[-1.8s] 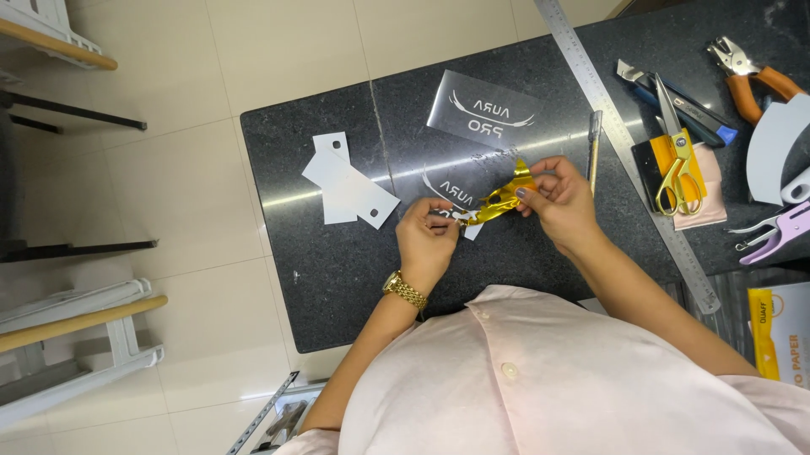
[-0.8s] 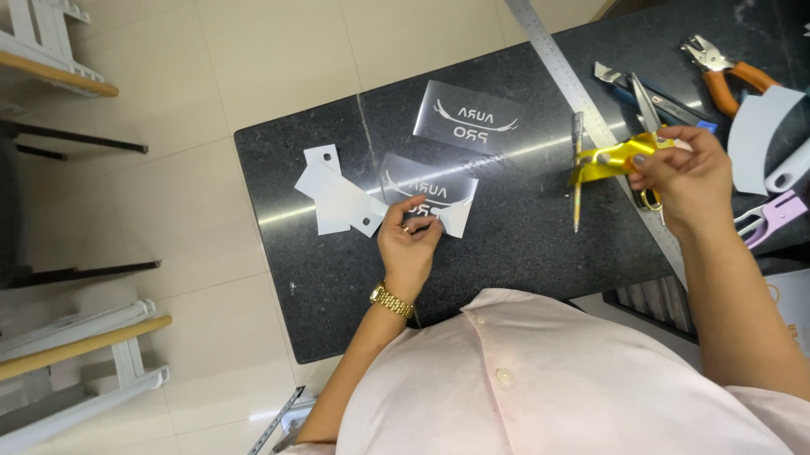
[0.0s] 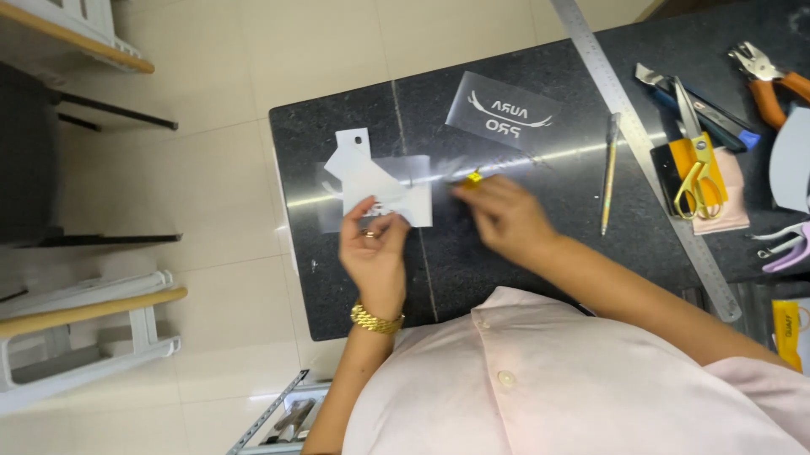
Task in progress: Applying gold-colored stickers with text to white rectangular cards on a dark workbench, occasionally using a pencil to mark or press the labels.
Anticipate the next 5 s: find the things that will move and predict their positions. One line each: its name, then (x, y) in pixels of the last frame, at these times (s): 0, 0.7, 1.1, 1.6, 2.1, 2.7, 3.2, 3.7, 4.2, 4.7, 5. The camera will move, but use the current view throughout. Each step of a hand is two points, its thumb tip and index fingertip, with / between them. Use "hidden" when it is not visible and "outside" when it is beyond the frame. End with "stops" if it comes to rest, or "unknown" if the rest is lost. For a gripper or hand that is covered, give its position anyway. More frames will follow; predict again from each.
clear AURA PRO sticker sheet: (376, 193) (382, 204) (422, 183) (431, 191) (439, 190) (453, 197) (447, 195) (461, 197) stops
long gold foil scrap with white back: (472, 179) (358, 247) (358, 247) (358, 247) (358, 247) (358, 247) (358, 247) (358, 247) (358, 247) (358, 247) (342, 254)
small gold foil scrap with white back: hidden (420, 228) (452, 203) (457, 215) (459, 218) (473, 225) (487, 211) (533, 190) (461, 256) (360, 240) hidden
left hand: (403, 219)/(371, 200) (408, 230)/(381, 208) (446, 217)/(427, 195) (441, 221)/(429, 196) (449, 224)/(438, 196) (448, 231)/(449, 200) (452, 228)/(445, 201) (456, 228)/(450, 208) (456, 256)/(456, 248) (355, 246)/(349, 247) (339, 245)/(343, 246)
right hand: (473, 200)/(451, 192) (410, 251)/(415, 223) (456, 224)/(457, 211) (463, 224)/(469, 215) (471, 224)/(468, 223) (482, 217)/(483, 218) (499, 206)/(498, 205) (551, 193)/(549, 188) (471, 252)/(466, 247) (468, 249)/(463, 242) (476, 242)/(473, 238)

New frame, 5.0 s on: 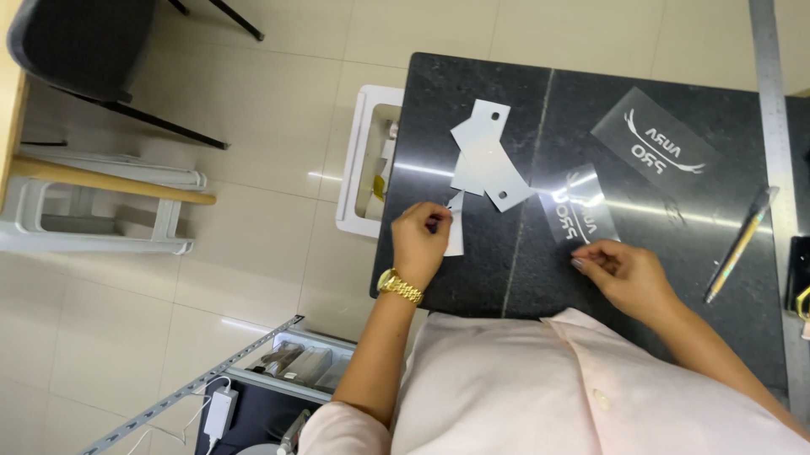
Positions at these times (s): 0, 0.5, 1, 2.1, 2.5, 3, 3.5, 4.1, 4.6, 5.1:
clear AURA PRO sticker sheet: (578, 212) (575, 216) (571, 212) (582, 184) (542, 125) (503, 102) (475, 92) (476, 92) (476, 92) (457, 86)
clear AURA PRO sticker sheet: (654, 144) (654, 144) (654, 144) (654, 144) (654, 144) (661, 148) (592, 127) (583, 116) stops
white card with punched hole: (492, 163) (492, 163) (492, 163) (509, 163) (495, 206) (515, 219) stops
white card with punched hole: (480, 147) (480, 147) (480, 147) (488, 139) (465, 189) (477, 236) (477, 236) (478, 207) (498, 225) (498, 225)
long gold foil scrap with white back: (453, 226) (349, 168) (373, 173) hidden hidden hidden hidden hidden hidden hidden
left hand: (443, 215)/(449, 218) (348, 173)/(338, 159) (360, 176)/(348, 163) (537, 162)/(541, 127) (506, 199)/(492, 169) (529, 173)/(512, 136) (507, 154)/(491, 118) (459, 207)/(435, 179) (450, 141)/(416, 118) (436, 110)/(439, 111)
right hand: (579, 264)/(575, 258) (585, 261)/(580, 256) (582, 260)/(582, 258) (600, 225)/(608, 198) (565, 165)/(562, 146) (600, 150)/(598, 135) (588, 180)/(591, 156) (598, 210)/(596, 190) (601, 197)/(596, 186) (592, 196)/(587, 182)

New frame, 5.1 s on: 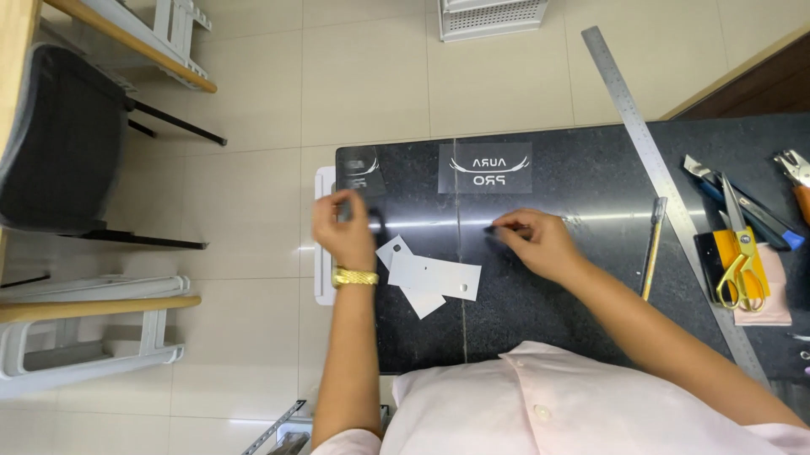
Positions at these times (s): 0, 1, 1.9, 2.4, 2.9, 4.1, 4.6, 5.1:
clear AURA PRO sticker sheet: (361, 172) (451, 217) (442, 215) (441, 217) (437, 218) (438, 215) (456, 212) (432, 202)
clear AURA PRO sticker sheet: (486, 168) (486, 168) (486, 168) (486, 168) (486, 168) (486, 168) (486, 168) (466, 164)
left hand: (350, 193)/(351, 195) (420, 242)/(402, 218) (410, 239)/(400, 225) (407, 244)/(396, 224) (406, 244)/(395, 226) (410, 241)/(399, 223) (424, 232)/(421, 218) (398, 226)/(398, 216)
right hand: (502, 234)/(496, 223) (486, 207)/(474, 198) (488, 195)/(469, 190) (489, 192)/(469, 191) (489, 191)/(468, 193) (482, 219)/(485, 179) (496, 224)/(501, 198) (469, 146)/(466, 135)

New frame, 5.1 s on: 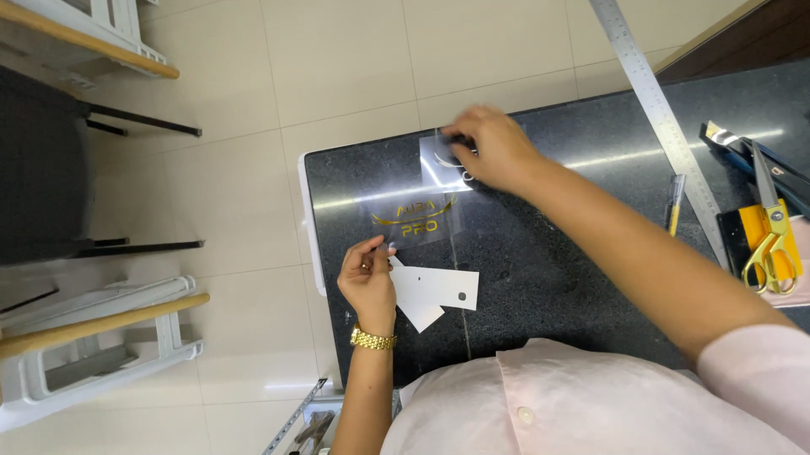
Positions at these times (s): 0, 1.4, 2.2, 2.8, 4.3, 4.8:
clear AURA PRO sticker sheet: (416, 219) (419, 220) (420, 222) (420, 221) (355, 189) (359, 189)
clear AURA PRO sticker sheet: (453, 161) (438, 209) (435, 214) (436, 214) (481, 169) (468, 162)
left hand: (383, 248)/(381, 238) (376, 249)/(368, 236) (376, 252)/(367, 237) (377, 251)/(368, 237) (414, 219)/(391, 204) (411, 211)/(398, 195)
right hand: (453, 147)/(448, 134) (457, 188)/(432, 183) (450, 196)/(435, 188) (452, 196)/(435, 187) (511, 210)/(500, 183) (487, 204)/(480, 179)

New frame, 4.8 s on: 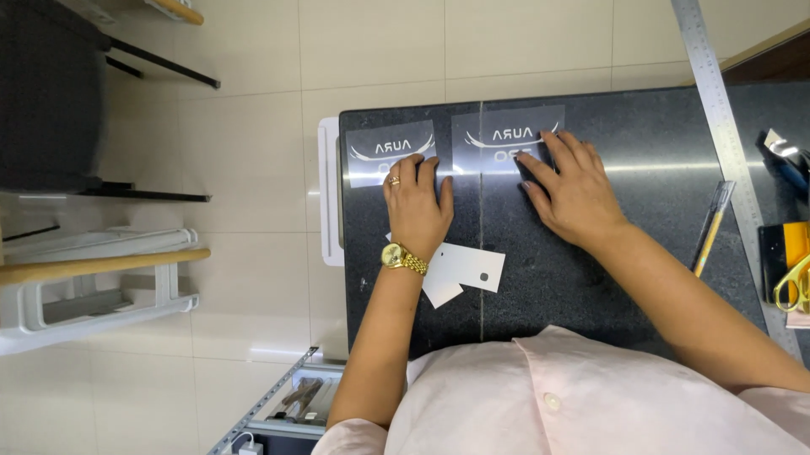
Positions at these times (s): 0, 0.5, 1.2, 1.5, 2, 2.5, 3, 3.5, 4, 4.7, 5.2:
white card with punched hole: (462, 265) (452, 262) (544, 269) (558, 262) (559, 261) (557, 252) stops
yellow pencil-style craft knife: (710, 235) (710, 235) (710, 235) (710, 235) (724, 274) (665, 353) (663, 358) (654, 360) (660, 360) (647, 362) (659, 359)
left hand: (447, 180)/(436, 162) (392, 261)/(385, 249) (497, 278)/(498, 256) (521, 271)/(522, 252) (564, 293)/(577, 282) (592, 315)/(601, 293) (592, 315)/(604, 293) (593, 314)/(607, 293) (592, 315)/(606, 292) (590, 313)/(606, 293) (586, 313)/(603, 292)
right hand: (526, 184)/(522, 157) (495, 274)/(500, 245) (623, 267)/(615, 243) (706, 286)/(725, 307) (669, 295)/(674, 281) (609, 303)/(620, 315) (612, 305)/(623, 321) stops

